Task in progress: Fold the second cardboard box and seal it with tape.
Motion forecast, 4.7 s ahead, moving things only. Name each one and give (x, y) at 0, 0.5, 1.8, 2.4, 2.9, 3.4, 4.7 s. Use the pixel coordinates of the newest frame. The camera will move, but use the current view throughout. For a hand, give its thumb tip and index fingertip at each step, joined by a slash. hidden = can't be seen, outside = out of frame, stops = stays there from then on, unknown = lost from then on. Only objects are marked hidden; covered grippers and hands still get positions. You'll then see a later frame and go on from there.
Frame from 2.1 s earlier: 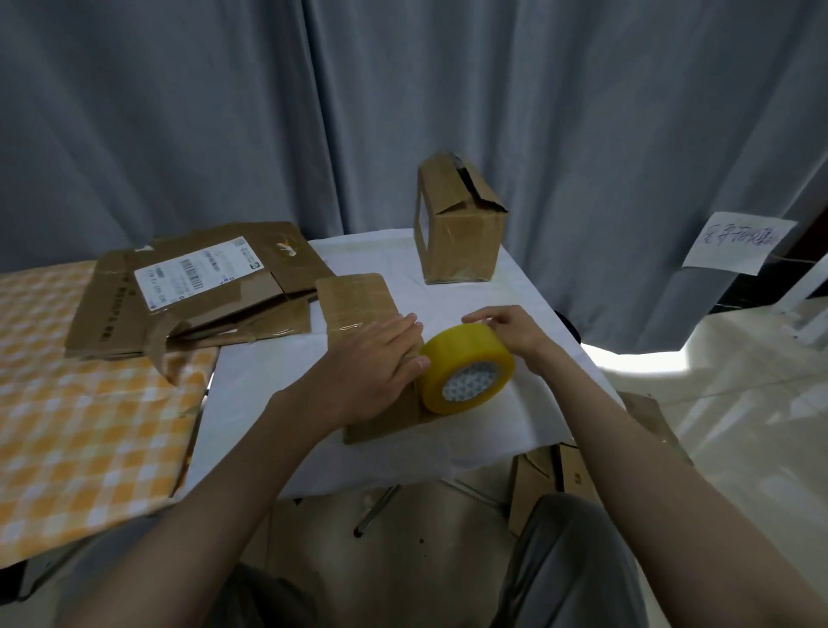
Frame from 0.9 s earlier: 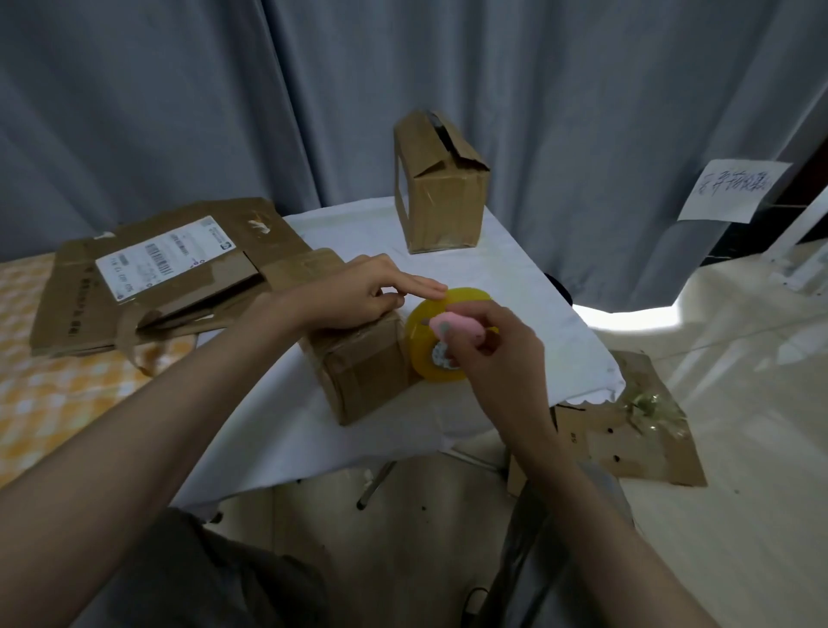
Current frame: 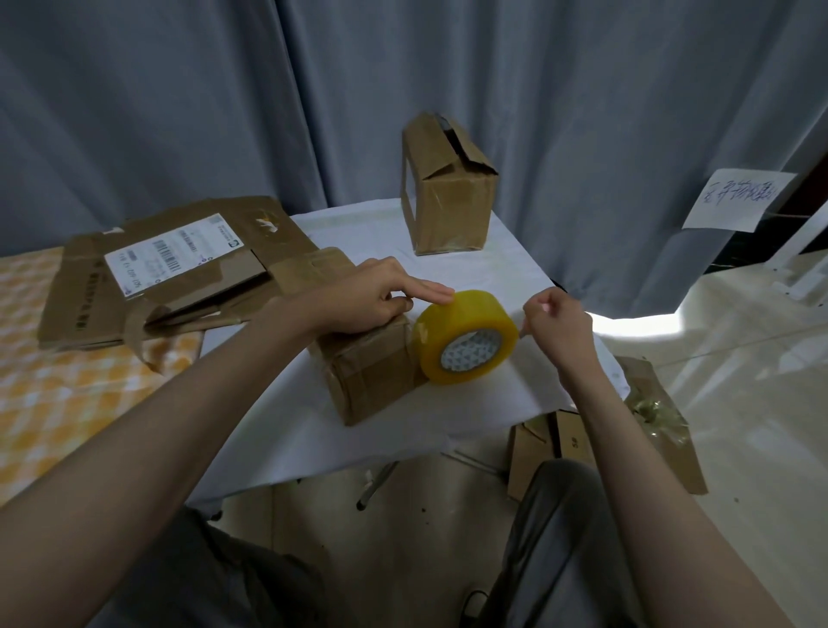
small cardboard box: (356, 343) (355, 346) (332, 328) stops
yellow tape roll: (464, 337) (457, 337) (487, 339) (477, 341) (467, 340) (459, 344) (466, 347)
left hand: (407, 295)/(450, 285) (407, 298)/(450, 289) (480, 320)/(430, 307) (471, 315)/(451, 291) (487, 310)/(471, 282) (472, 309)/(457, 299) (482, 313)/(469, 301)
right hand: (535, 308)/(524, 315) (467, 324)/(454, 282) (493, 344)/(492, 300) (459, 352)/(489, 314) (463, 355)/(480, 319) (459, 372)/(464, 327) (474, 374)/(477, 328)

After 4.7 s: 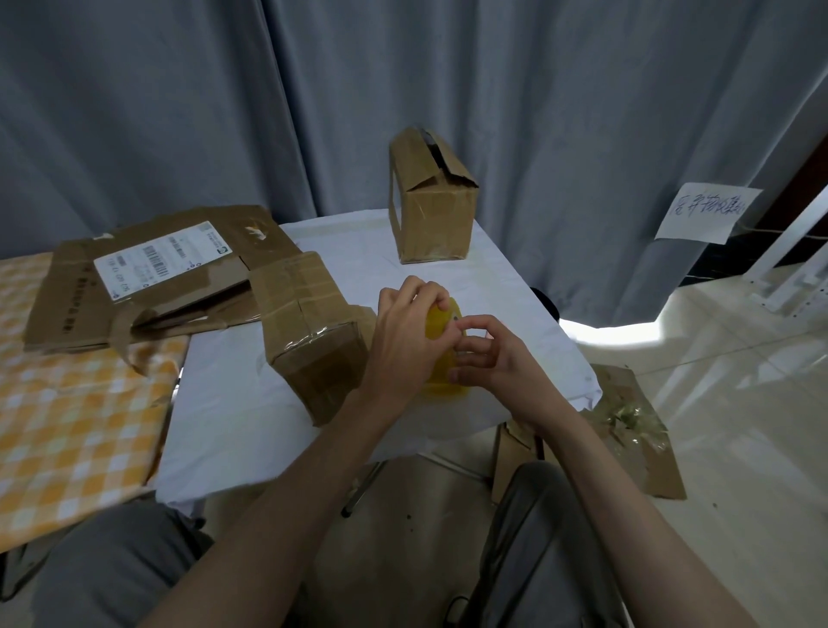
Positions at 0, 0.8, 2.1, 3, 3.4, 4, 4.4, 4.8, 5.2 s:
small cardboard box: (314, 334) (314, 334) (314, 334) (327, 348) (338, 347) (335, 342) stops
yellow tape roll: (442, 350) (440, 359) (449, 353) (421, 319) (383, 326) stops
left hand: (458, 317)/(446, 306) (439, 309)/(437, 305) (440, 311)/(439, 307) (335, 314)/(332, 308) (365, 334)/(363, 306) (336, 358)/(324, 324) (308, 364)/(297, 356) (311, 359)/(306, 344) (307, 354)/(304, 332)
right hand: (450, 375)/(454, 331) (454, 382)/(450, 337) (448, 330)/(449, 322) (430, 346)/(419, 325) (371, 316)/(386, 319) (372, 349)/(372, 324) (372, 346)/(367, 318) (379, 336)/(371, 313) (380, 331)/(372, 309)

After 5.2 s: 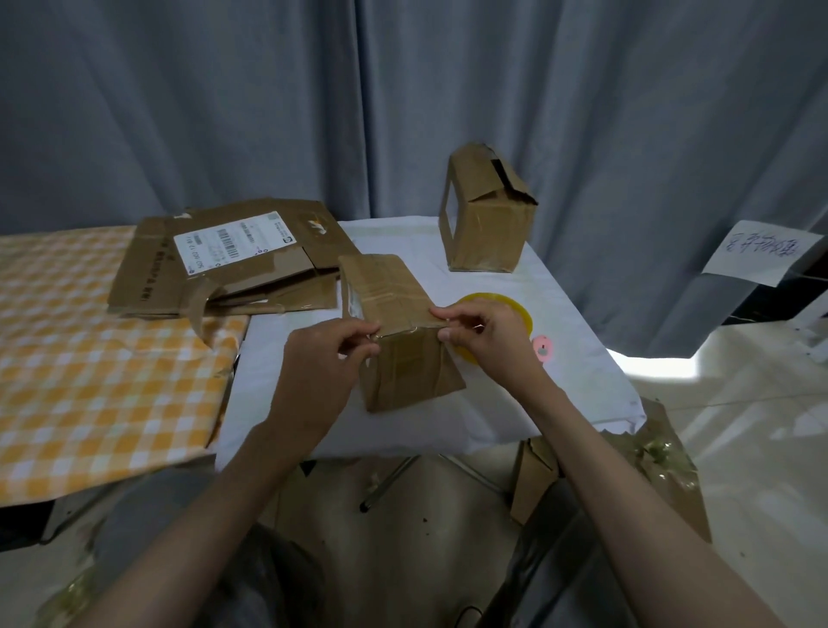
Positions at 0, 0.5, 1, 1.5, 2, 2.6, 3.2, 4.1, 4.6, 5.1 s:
small cardboard box: (397, 331) (396, 333) (397, 334) (402, 339) (399, 337) (408, 287) (400, 331) (376, 335) (382, 337) (382, 349)
left hand: (375, 343)/(374, 323) (406, 339)/(396, 328) (412, 342)/(421, 316) (406, 283)/(379, 250) (432, 339)/(414, 284) (334, 251)/(342, 260) (358, 315)/(337, 287) (299, 262)/(285, 256) (334, 286)/(327, 254) (359, 331)/(340, 290)
right hand: (441, 331)/(435, 309) (423, 333)/(429, 323) (436, 335)/(433, 318) (437, 334)/(435, 318) (442, 330)/(439, 320) (486, 293)/(479, 295) (472, 278)/(462, 280) (453, 286)/(443, 300) (475, 260)/(434, 285) (438, 301)/(469, 316)

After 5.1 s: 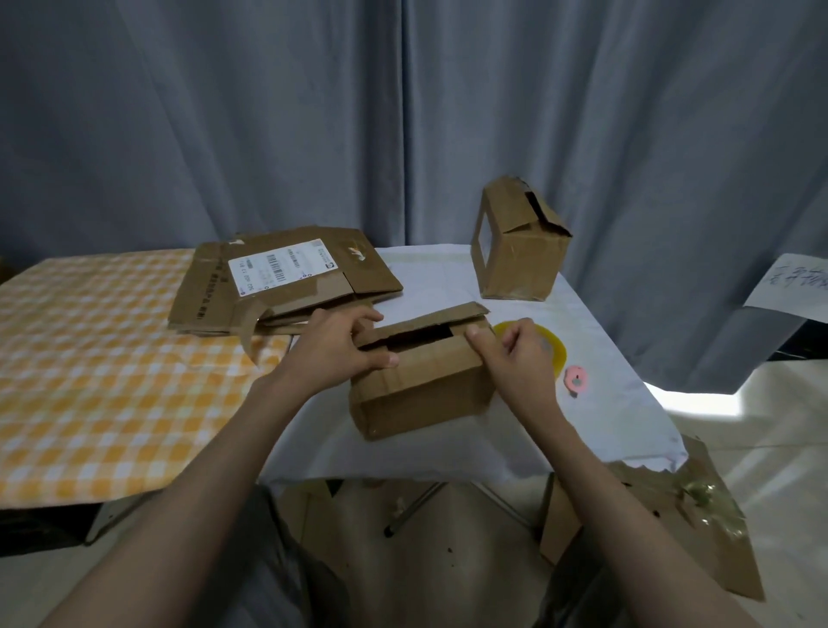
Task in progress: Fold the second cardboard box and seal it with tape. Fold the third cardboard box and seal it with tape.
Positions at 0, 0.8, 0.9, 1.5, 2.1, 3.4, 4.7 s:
small cardboard box: (420, 373) (437, 253) (436, 233) (427, 224) (443, 243) stops
cardboard box with large white shipping label: (295, 276) (295, 276) (295, 276) (295, 276) (290, 274) (382, 300) (413, 328)
torn brown tape strip: (246, 331) (246, 331) (246, 331) (246, 331) hidden (251, 262) hidden
left hand: (400, 355)/(382, 315) (450, 291)/(435, 247) (452, 275)/(439, 240) (430, 263)/(425, 239) (272, 312)/(247, 297) (293, 249)/(286, 240) (320, 240)/(334, 248)
right hand: (477, 328)/(506, 345) (472, 248)/(472, 241) (471, 234)/(465, 229) (465, 233)/(469, 221) (368, 294)/(371, 293) (475, 258)/(478, 274) (509, 238)/(474, 249)

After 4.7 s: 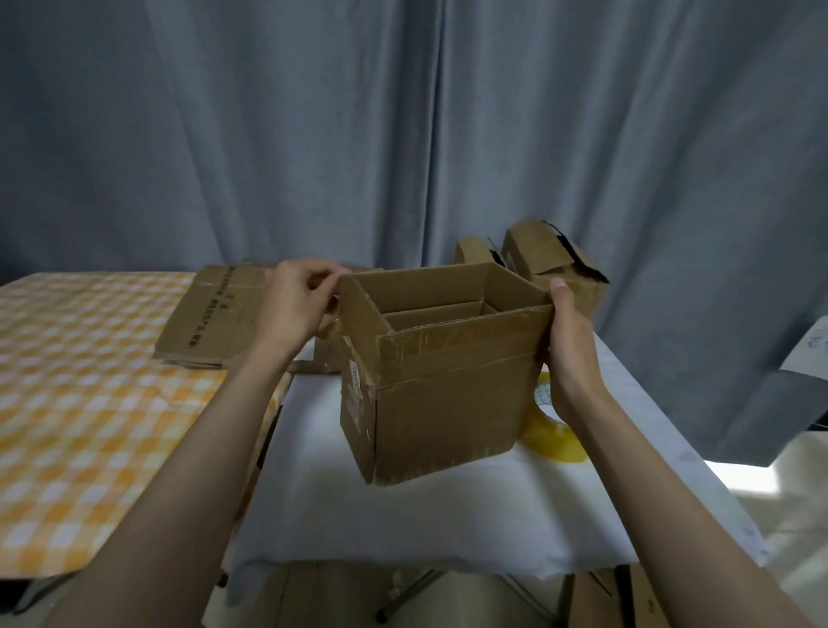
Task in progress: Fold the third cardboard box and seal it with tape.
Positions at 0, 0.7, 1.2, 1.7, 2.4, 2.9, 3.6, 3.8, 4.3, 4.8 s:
cardboard box with large white shipping label: (440, 375) (443, 382) (438, 388) (435, 393) (439, 392) (435, 406) (451, 405) stops
torn brown tape strip: hidden (313, 275) (315, 277) (305, 322) hidden hidden hidden hidden (315, 448) (309, 429)
left hand: (339, 267)/(354, 277) (346, 298)/(363, 311) (343, 309)/(323, 281) (414, 346)/(380, 284) (433, 355)/(458, 240) (433, 346)/(426, 323) (457, 334)/(458, 323) (462, 346)/(446, 346) (373, 353)/(347, 375) (364, 344)/(357, 347)
right hand: (558, 277)/(513, 288) (582, 288)/(507, 297) (544, 305)/(527, 318) (501, 308)/(503, 301) (530, 306)/(508, 312) (508, 299)/(492, 287) (459, 335)/(466, 300) (464, 326)/(437, 301) (442, 340)/(435, 323) (445, 333)/(431, 316)

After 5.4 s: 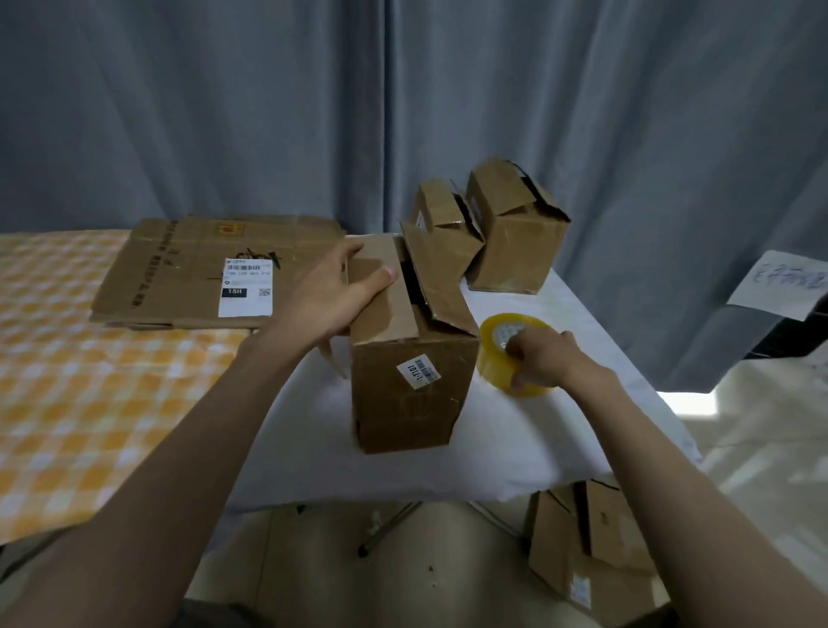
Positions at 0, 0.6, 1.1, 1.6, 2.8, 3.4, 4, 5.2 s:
yellow tape roll: (516, 352) (432, 213) (431, 223) (479, 203) (428, 222) (427, 232) stops
cardboard box with large white shipping label: (409, 343) (426, 356) (421, 348) (452, 328) (431, 350) (441, 358) stops
torn brown tape strip: (331, 359) hidden hidden (333, 330) (345, 386) (359, 354) hidden (339, 420)
left hand: (393, 261)/(366, 231) (370, 249)/(376, 246) (349, 269)/(361, 234) (392, 247)/(381, 200) (376, 241)/(381, 232) (366, 287)/(374, 256) (397, 327)/(358, 245) (396, 250)/(380, 220)
right hand: (511, 380)/(510, 359) (428, 257)/(434, 212) (425, 270)/(422, 228) (489, 252)/(481, 214) (427, 270)/(422, 227) (426, 278)/(420, 234) (428, 281)/(418, 239) (428, 274)/(419, 231)

